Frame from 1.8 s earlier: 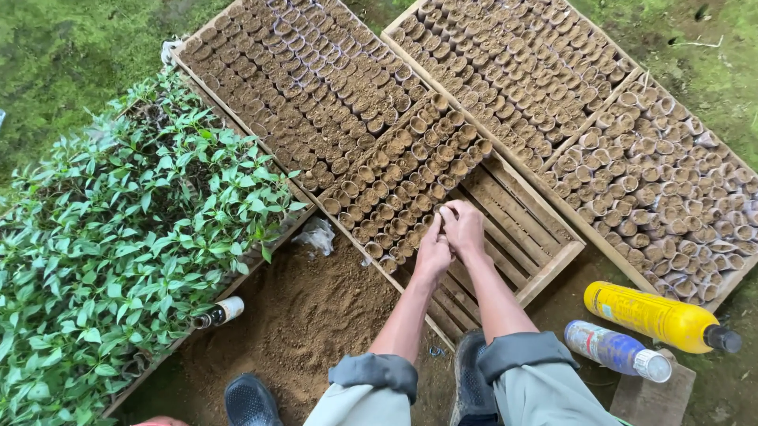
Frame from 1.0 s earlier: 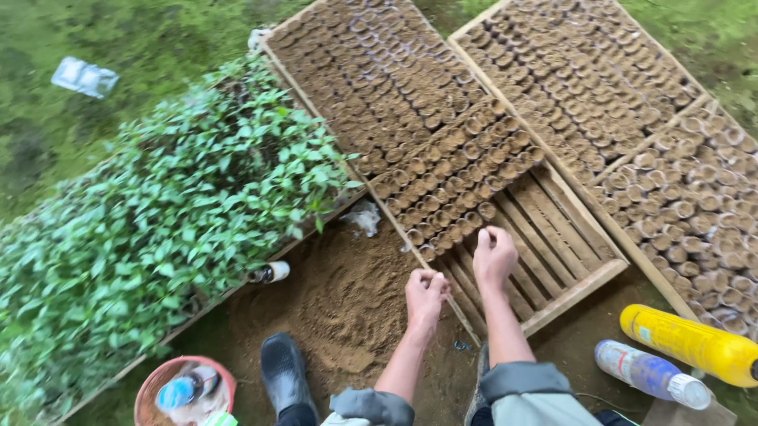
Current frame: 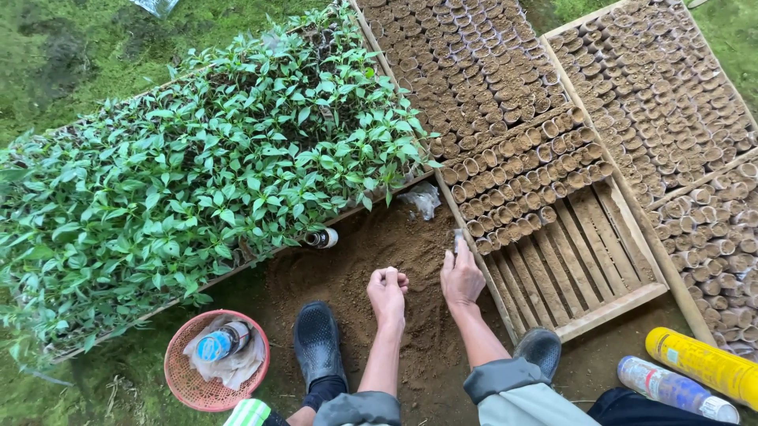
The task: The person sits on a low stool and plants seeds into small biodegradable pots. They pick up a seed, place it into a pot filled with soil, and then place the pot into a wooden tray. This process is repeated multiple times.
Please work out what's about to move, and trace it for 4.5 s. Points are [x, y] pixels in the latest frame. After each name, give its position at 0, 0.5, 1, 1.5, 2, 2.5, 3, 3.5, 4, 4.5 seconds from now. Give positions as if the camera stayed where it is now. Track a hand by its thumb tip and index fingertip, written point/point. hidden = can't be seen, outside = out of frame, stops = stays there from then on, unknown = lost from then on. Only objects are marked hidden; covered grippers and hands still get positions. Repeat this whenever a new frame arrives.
small translucent seedling pot sleeve: [458, 240] [430, 267] [425, 301] [426, 308] [432, 311] [423, 310] [418, 326] [429, 318] [423, 319] [422, 318]
left hand: [390, 268]/[396, 273] [418, 272]/[417, 269] [421, 300]/[411, 292] [418, 314]/[416, 308] [430, 316]/[430, 316] [423, 316]/[427, 318] [424, 327]/[432, 330] [414, 324]/[417, 326] [414, 314]/[417, 315] [412, 314]/[415, 315]
right hand: [448, 253]/[457, 241] [438, 267]/[438, 267] [433, 297]/[425, 294] [429, 309]/[428, 312] [442, 308]/[446, 307] [424, 317]/[424, 315] [422, 324]/[426, 319] [433, 310]/[433, 311] [438, 318]/[438, 316] [434, 325]/[434, 322]

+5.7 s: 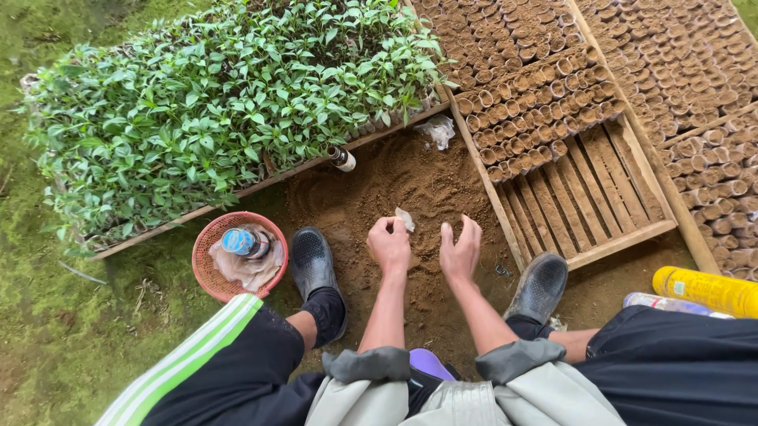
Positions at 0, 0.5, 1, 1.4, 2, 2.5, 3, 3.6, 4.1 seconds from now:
small translucent seedling pot sleeve: [404, 220] [378, 201] [373, 198] [401, 202] [409, 212] [417, 209] [428, 209] [428, 204] [431, 210]
left hand: [402, 223]/[406, 223] [375, 207]/[376, 206] [370, 201]/[371, 199] [398, 204]/[400, 203] [406, 215]/[408, 218] [415, 214]/[417, 214] [422, 213]/[425, 214] [423, 210]/[425, 210] [431, 210]/[431, 208]
right hand: [447, 222]/[460, 214] [413, 212]/[448, 200] [402, 180]/[401, 183] [403, 200]/[411, 205] [430, 204]/[429, 204] [427, 202]/[424, 197] [436, 203]/[433, 199] [433, 201]/[428, 195] [432, 206]/[435, 207]

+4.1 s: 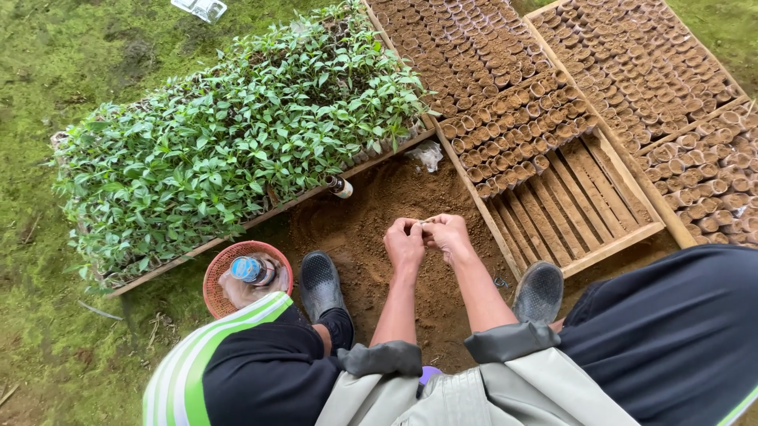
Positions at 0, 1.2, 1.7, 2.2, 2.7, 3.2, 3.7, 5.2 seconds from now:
small translucent seedling pot sleeve: [420, 227] [408, 227] [391, 223] [390, 221] [394, 219] [388, 220] [377, 217] [394, 213]
left hand: [420, 227]/[420, 225] [397, 226]/[398, 217] [380, 221]/[385, 215] [375, 218]/[381, 214] [380, 216]/[385, 212] [374, 219]/[381, 216] [363, 217]/[371, 214] [382, 211]/[388, 206]
right hand: [421, 223]/[424, 224] [427, 223]/[432, 224] [398, 240]/[404, 238] [412, 219]/[410, 217] [398, 213]/[393, 208] [415, 207]/[414, 201] [387, 224]/[403, 204] [399, 204]/[392, 198]

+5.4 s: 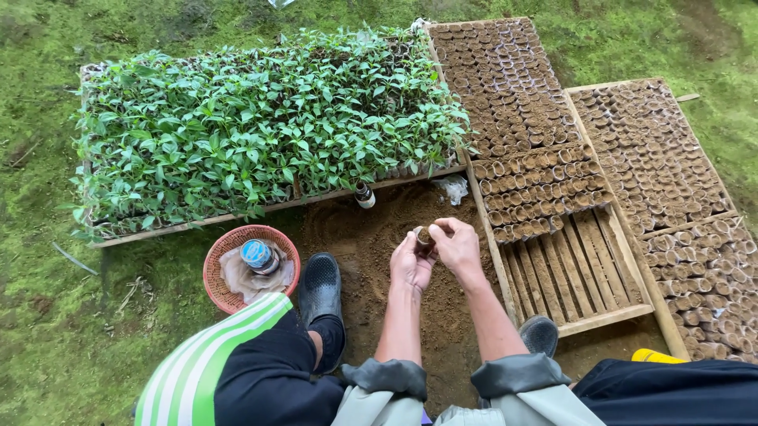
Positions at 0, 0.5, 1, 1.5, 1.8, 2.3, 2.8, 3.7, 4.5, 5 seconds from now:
small translucent seedling pot sleeve: [423, 237] [405, 233] [397, 229] [407, 230] [415, 231] [425, 231] [433, 248] [587, 238] [585, 213] [578, 218]
left hand: [409, 231]/[418, 228] [390, 229]/[399, 227] [383, 228]/[393, 227] [393, 226]/[400, 223] [401, 225]/[407, 222] [413, 221]/[419, 217] [416, 238]/[427, 244] [566, 245]/[555, 237] [564, 223]/[560, 227] [557, 226]/[565, 217]
right hand: [429, 230]/[432, 224] [430, 234]/[438, 229] [404, 270]/[401, 254] [432, 226]/[429, 219] [419, 228]/[414, 221] [427, 228]/[430, 221] [436, 241]/[431, 236] [583, 243]/[580, 238] [572, 217]/[568, 214] [569, 220]/[569, 219]

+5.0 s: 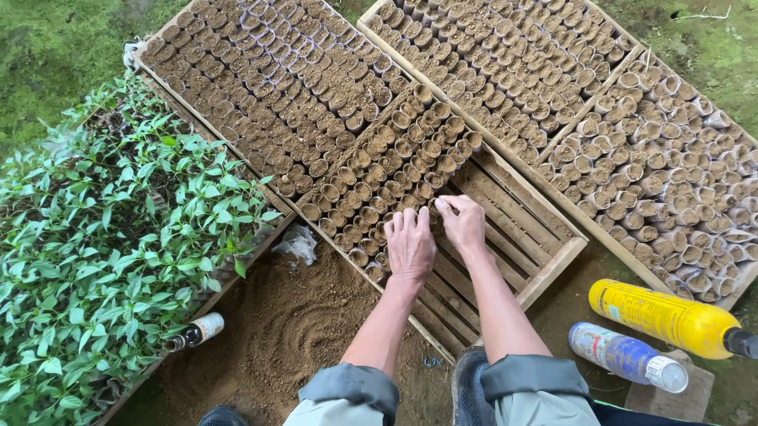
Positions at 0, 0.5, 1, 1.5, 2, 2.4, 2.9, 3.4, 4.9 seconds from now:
small translucent seedling pot sleeve: hidden hidden hidden hidden hidden hidden hidden [320, 254] [309, 364]
left hand: [424, 226]/[425, 212] [423, 231]/[422, 214] [409, 246]/[408, 228] [305, 329]/[310, 325] [293, 342]/[291, 337] [296, 331]/[295, 326] [304, 312]/[303, 307] [300, 314]/[298, 308] [300, 365]/[292, 355]
right hand: [437, 202]/[438, 199] [431, 203]/[437, 198] [448, 202]/[449, 200] [332, 278]/[334, 276] [301, 267]/[306, 263] [306, 270]/[308, 258] [305, 249]/[305, 235] [317, 250]/[314, 251] [316, 368]/[321, 366]

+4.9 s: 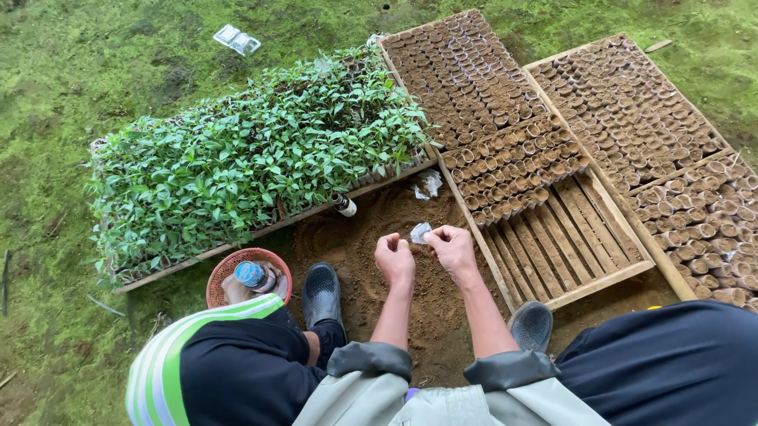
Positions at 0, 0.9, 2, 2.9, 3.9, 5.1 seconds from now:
small translucent seedling pot sleeve: [420, 233] [404, 237] [373, 226] [398, 238] [399, 248] [400, 250]
left hand: [402, 243]/[399, 235] [401, 242]/[402, 245] [369, 230]/[370, 231] [396, 244]/[397, 243] [397, 253]/[401, 254] [399, 257]/[403, 259]
right hand: [424, 238]/[427, 239] [424, 243]/[427, 247] [381, 251]/[379, 238] [403, 244]/[401, 244] [415, 241]/[414, 241] [411, 248]/[407, 243]

